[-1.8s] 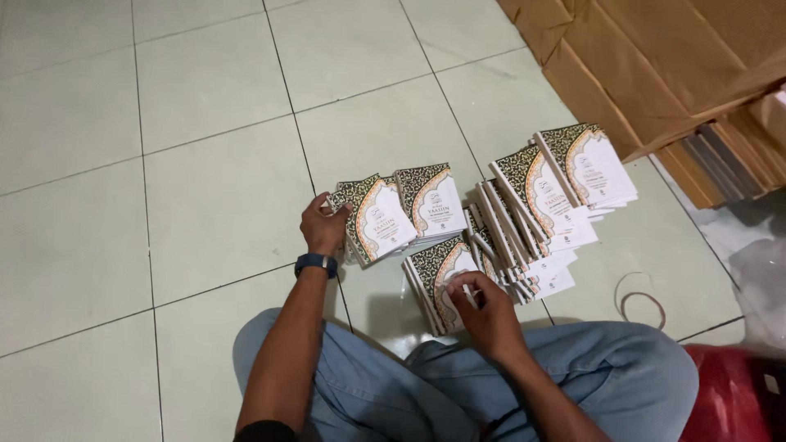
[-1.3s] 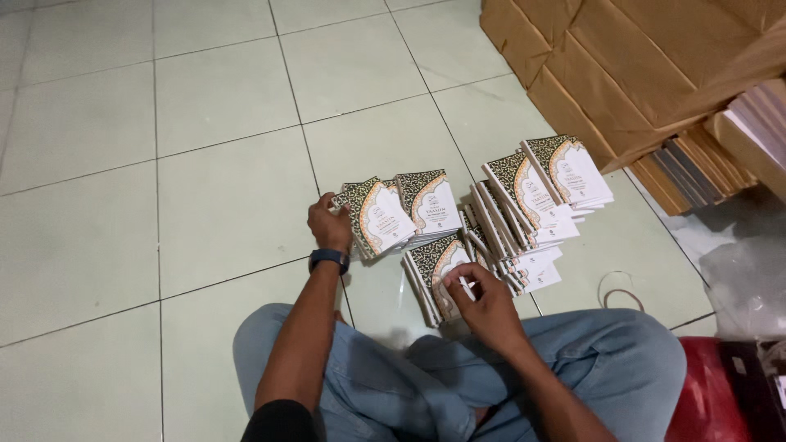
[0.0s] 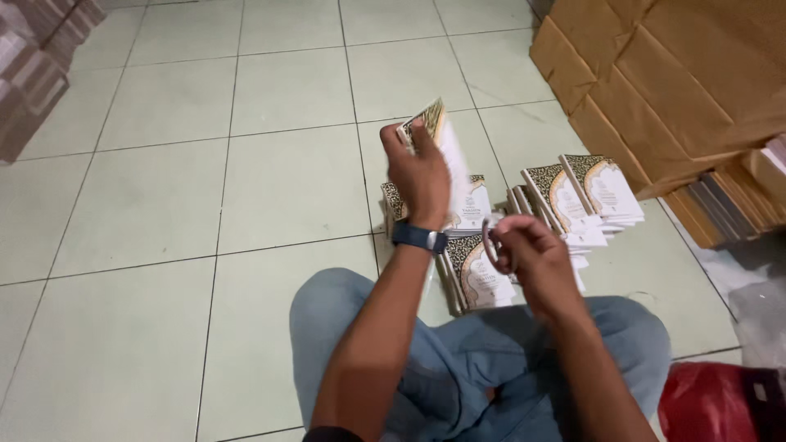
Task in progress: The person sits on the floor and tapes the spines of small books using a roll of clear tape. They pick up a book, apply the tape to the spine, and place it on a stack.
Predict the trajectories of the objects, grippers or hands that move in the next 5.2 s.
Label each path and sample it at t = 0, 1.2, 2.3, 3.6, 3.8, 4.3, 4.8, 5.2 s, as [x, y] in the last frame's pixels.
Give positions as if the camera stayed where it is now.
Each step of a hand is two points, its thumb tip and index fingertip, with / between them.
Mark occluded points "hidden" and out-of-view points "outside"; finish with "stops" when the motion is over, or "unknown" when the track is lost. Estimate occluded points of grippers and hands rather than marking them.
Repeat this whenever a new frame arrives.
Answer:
roll of tape: [495, 244] [464, 250] [476, 241] [469, 251] [470, 251] [462, 269] [462, 270] [451, 265]
small Yaasiin book with patterned cover: [440, 160] [452, 236] [463, 220] [466, 219] [467, 217] [454, 205] [452, 209] [412, 195]
left hand: [416, 123]/[408, 126] [431, 238]/[431, 228] [439, 222]/[438, 213] [454, 243]/[449, 222] [455, 235]/[451, 215] [441, 220]/[441, 202] [428, 205]/[431, 199] [375, 197]/[367, 187]
right hand: [502, 229]/[501, 227] [449, 250]/[446, 250] [442, 246]/[447, 254] [452, 239]/[449, 245] [454, 237]/[452, 246] [448, 241]/[442, 239] [445, 240]/[437, 249] [450, 246]/[439, 255]

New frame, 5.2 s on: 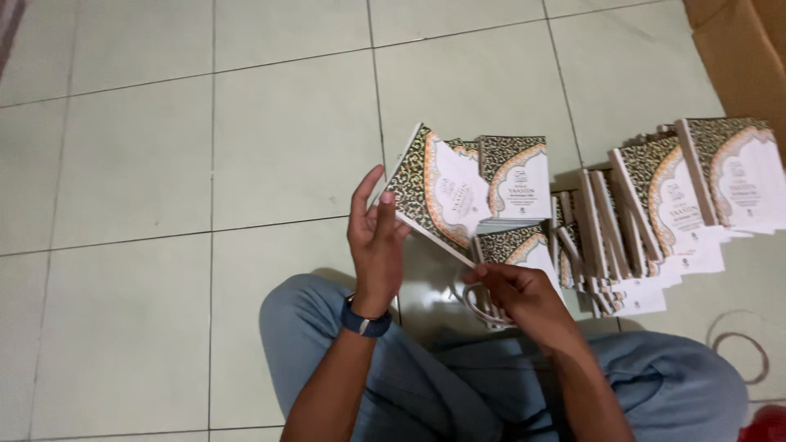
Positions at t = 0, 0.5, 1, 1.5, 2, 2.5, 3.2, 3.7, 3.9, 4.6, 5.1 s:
roll of tape: [484, 298] [486, 302] [485, 301] [481, 288] [497, 281] [506, 280] [523, 269] [547, 243] [562, 240] [647, 253] [625, 263]
small Yaasiin book with patterned cover: [436, 193] [449, 194] [449, 194] [446, 195] [446, 192] [458, 187] [464, 188] [464, 188] [469, 186] [514, 234] [548, 285]
left hand: [381, 201]/[373, 177] [387, 199]/[379, 174] [385, 198]/[377, 172] [372, 195]/[379, 174] [416, 200]/[393, 160] [468, 240]/[447, 200] [490, 249]/[471, 224] [495, 248]/[471, 223] [498, 249]/[476, 226] [515, 290]/[505, 260] [473, 238]/[448, 233]
right hand: [485, 271]/[468, 279] [482, 267]/[475, 258] [482, 270]/[473, 260] [484, 269]/[470, 263] [477, 268]/[473, 269] [478, 266]/[477, 270] [495, 256]/[491, 258] [499, 255]/[496, 253] [504, 253]/[504, 248] [612, 226]/[611, 222] [609, 230]/[610, 230]

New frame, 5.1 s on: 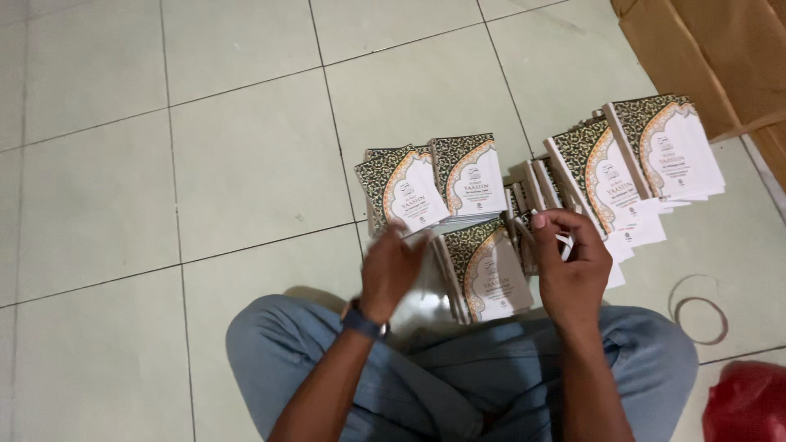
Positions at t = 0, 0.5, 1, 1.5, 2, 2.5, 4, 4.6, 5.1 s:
roll of tape: [562, 242] [519, 251] [471, 276] [471, 265] [470, 261] [468, 260] hidden hidden [452, 302]
small Yaasiin book with patterned cover: [402, 193] [377, 202] [421, 246] [446, 228] [445, 227] [442, 226] [450, 225] [456, 225] [440, 215]
left hand: [431, 236]/[409, 235] [367, 202]/[350, 194] [399, 249]/[397, 235] [425, 252]/[423, 246] [425, 255]/[427, 242] [424, 256]/[424, 243] [433, 274]/[439, 233] [421, 257]/[428, 232] [401, 252]/[406, 219]
right hand: [544, 213]/[546, 213] [492, 236]/[492, 228] [446, 270]/[438, 266] [425, 281]/[428, 280] [424, 281]/[428, 283] [426, 281]/[429, 283] [450, 265]/[439, 266] [447, 267]/[434, 267] [431, 275]/[426, 267]

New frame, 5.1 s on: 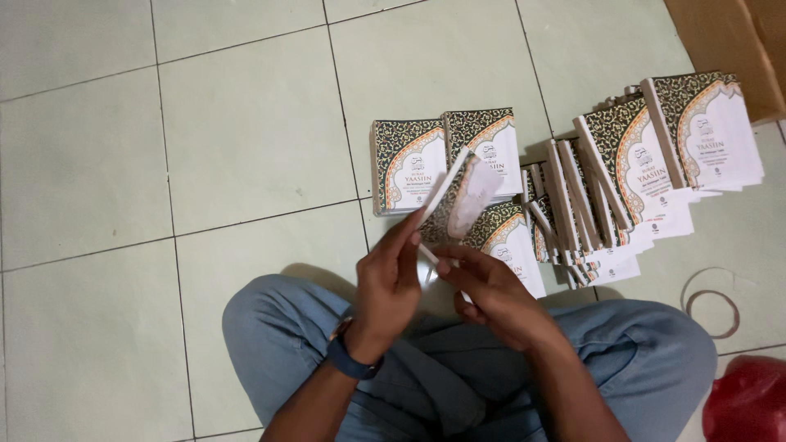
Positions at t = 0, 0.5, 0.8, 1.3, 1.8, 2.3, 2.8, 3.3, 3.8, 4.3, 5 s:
roll of tape: [463, 292] [473, 275] [479, 264] hidden hidden hidden hidden hidden hidden [479, 261] hidden
small Yaasiin book with patterned cover: [459, 201] [417, 189] [419, 189] [428, 192] [427, 192] [424, 193] [421, 194] [422, 194] [423, 193] [434, 186] [433, 184]
left hand: [412, 240]/[421, 204] [359, 217]/[367, 189] [363, 216]/[370, 189] [361, 217]/[369, 191] [364, 216]/[372, 191] [363, 216]/[371, 191] [361, 217]/[370, 191] [362, 217]/[371, 191] [363, 217]/[370, 190] [400, 222]/[377, 185] [447, 243]/[434, 224]
right hand: [443, 264]/[436, 254] [451, 259]/[445, 282] [456, 256]/[456, 251] [457, 256]/[464, 267] [447, 255]/[462, 268] [445, 254]/[460, 271] [452, 261]/[463, 274] [446, 259]/[458, 272] [440, 251]/[455, 267] [446, 244]/[453, 257] [454, 245]/[464, 264]

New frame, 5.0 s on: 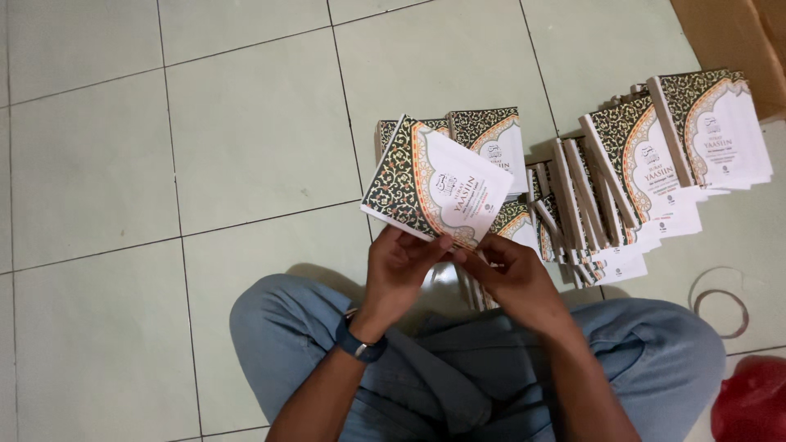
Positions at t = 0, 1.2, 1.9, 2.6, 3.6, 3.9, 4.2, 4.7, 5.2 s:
roll of tape: hidden hidden [509, 232] [610, 222] [602, 224] [599, 224] [597, 223] [592, 223] [584, 222]
small Yaasiin book with patterned cover: [437, 183] [425, 179] [426, 184] [410, 167] [534, 260] [539, 264] [537, 264] [532, 263] [522, 261]
small Yaasiin book with patterned cover: [388, 135] [388, 135] [388, 135] [388, 135] [388, 135] [388, 135] [388, 135] [388, 135] [422, 165]
left hand: [452, 241]/[439, 222] [453, 241]/[418, 193] [455, 243]/[415, 196] [428, 235]/[386, 188] [496, 283]/[446, 229] [497, 290]/[489, 253] [504, 309]/[490, 248] [489, 289]/[481, 222] [392, 141]/[386, 133]
right hand: [459, 243]/[469, 262] [466, 255]/[458, 261] [463, 250]/[455, 246] [549, 226]/[558, 227] [565, 228]/[569, 232] [557, 232]/[562, 234] [557, 234]/[560, 236] [551, 228]/[558, 235] [537, 228]/[543, 237]

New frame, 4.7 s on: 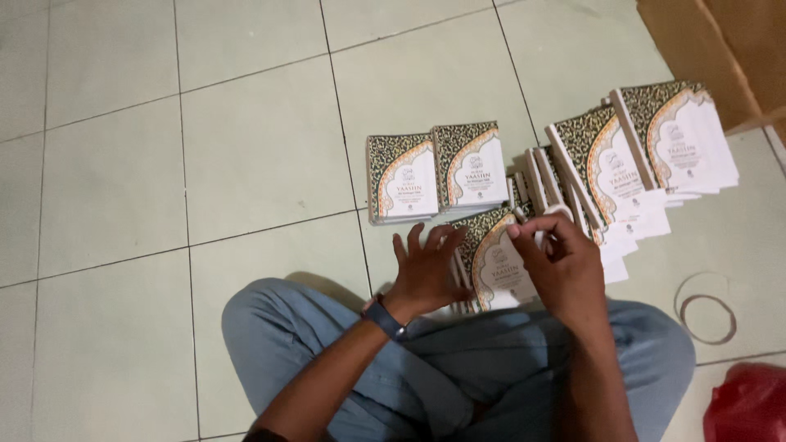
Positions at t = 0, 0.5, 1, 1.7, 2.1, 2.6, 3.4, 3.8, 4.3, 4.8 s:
roll of tape: [555, 223] [549, 223] [490, 241] [465, 261] [464, 259] [463, 258] [464, 257] [457, 260] [436, 298] [440, 306]
small Yaasiin book with patterned cover: [403, 176] [396, 174] [391, 216] [431, 231] [437, 230] [437, 229] [434, 227] [432, 226] [417, 227] [389, 223]
left hand: [472, 292]/[464, 228] [381, 154]/[376, 147] [367, 210]/[371, 209] [422, 244]/[425, 242] [423, 249]/[428, 246] [423, 248]/[429, 245] [416, 244]/[424, 242] [410, 240]/[423, 229] [400, 243]/[412, 221] [384, 238]/[394, 205]
right hand: [517, 229]/[525, 235] [505, 230]/[512, 238] [459, 259]/[455, 256] [420, 278]/[419, 277] [422, 277]/[419, 277] [417, 278]/[419, 278] [414, 278]/[421, 276] [421, 270]/[418, 272] [423, 267]/[407, 255] [417, 277]/[412, 254]

